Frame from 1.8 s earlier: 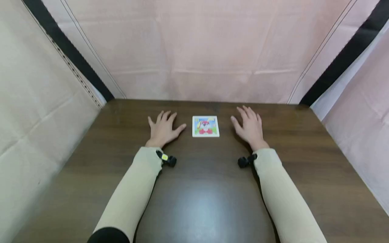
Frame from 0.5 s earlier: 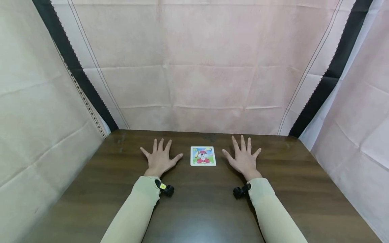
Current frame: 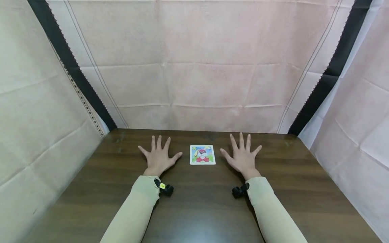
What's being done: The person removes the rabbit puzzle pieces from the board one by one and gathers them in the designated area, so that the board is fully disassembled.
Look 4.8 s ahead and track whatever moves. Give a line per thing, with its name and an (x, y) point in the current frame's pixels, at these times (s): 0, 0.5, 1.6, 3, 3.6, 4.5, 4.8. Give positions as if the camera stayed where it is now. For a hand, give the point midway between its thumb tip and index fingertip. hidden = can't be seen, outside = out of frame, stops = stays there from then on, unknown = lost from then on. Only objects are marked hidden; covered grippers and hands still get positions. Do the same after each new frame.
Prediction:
left hand: (174, 146) (174, 145) (193, 155) unknown
right hand: (225, 143) (223, 142) (197, 148) stops

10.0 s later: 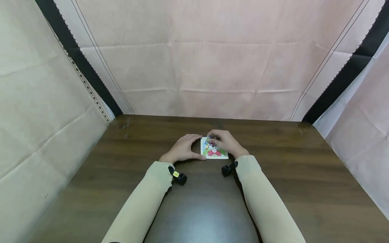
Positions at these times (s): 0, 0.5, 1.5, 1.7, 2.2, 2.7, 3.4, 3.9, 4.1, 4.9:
blue and green corner puzzle piece: (207, 140) (208, 141) (208, 141) (210, 138) (226, 136) (232, 139) stops
right hand: (206, 139) (206, 141) (207, 140) (207, 136) (224, 133) (229, 138) stops

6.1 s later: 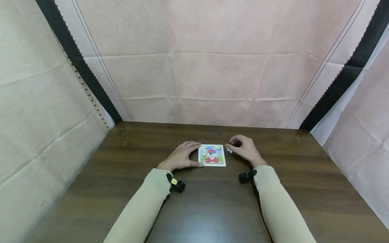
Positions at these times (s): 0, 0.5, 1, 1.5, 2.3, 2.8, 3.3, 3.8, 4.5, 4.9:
right hand: (227, 144) (218, 144) (205, 148) stops

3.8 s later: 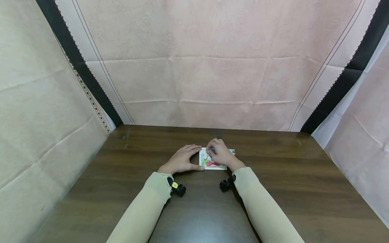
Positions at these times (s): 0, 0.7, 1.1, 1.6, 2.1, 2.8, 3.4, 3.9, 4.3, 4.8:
blue and pink edge puzzle piece: (211, 150) (212, 150) (212, 150) (212, 149) (212, 150) (212, 150) (213, 150) (213, 144) (227, 144) (244, 149)
right hand: (206, 151) (205, 151) (205, 150) (206, 151) (206, 151) (206, 153) (207, 152) (210, 146) (224, 145) (240, 149)

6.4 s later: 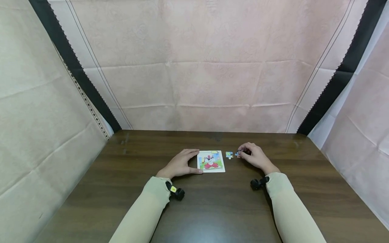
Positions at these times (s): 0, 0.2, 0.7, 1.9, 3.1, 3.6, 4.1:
right hand: (237, 152) (237, 152) (236, 154) (215, 150) (213, 153) stops

